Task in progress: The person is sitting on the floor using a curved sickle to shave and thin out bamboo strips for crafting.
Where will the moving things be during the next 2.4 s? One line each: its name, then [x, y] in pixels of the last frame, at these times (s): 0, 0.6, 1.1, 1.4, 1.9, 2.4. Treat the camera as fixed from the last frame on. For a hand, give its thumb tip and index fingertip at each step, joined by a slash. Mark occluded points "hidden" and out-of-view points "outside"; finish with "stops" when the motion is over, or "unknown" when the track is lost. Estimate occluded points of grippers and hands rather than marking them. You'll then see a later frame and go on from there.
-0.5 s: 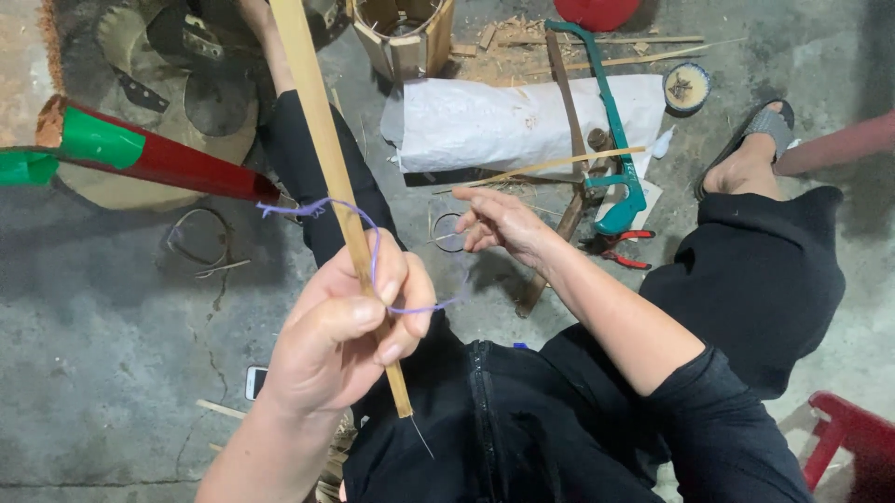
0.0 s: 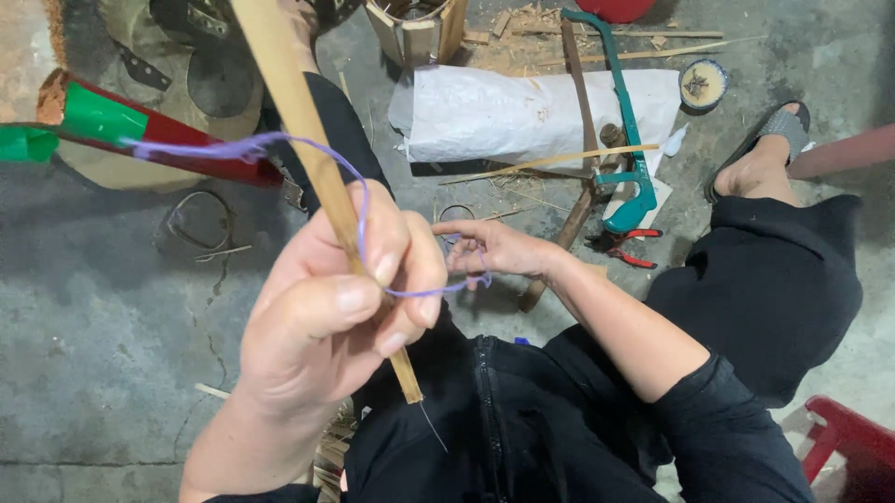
long thin bamboo strip: [324, 175] [142, 265] [512, 153] [507, 142] [569, 115] [609, 124]
purple string: [361, 210] [492, 213] [537, 215] [532, 222] [516, 219] [518, 242]
left hand: [370, 290]/[377, 273] [205, 261]/[208, 228] [524, 229]/[530, 222] [513, 225]/[523, 230] [508, 232]/[508, 226] [507, 242]/[506, 234]
right hand: [458, 269]/[430, 229] [627, 156]/[614, 138] [559, 210]/[553, 204] [563, 206]/[564, 203] [524, 227]/[523, 223] [525, 226]/[518, 230]

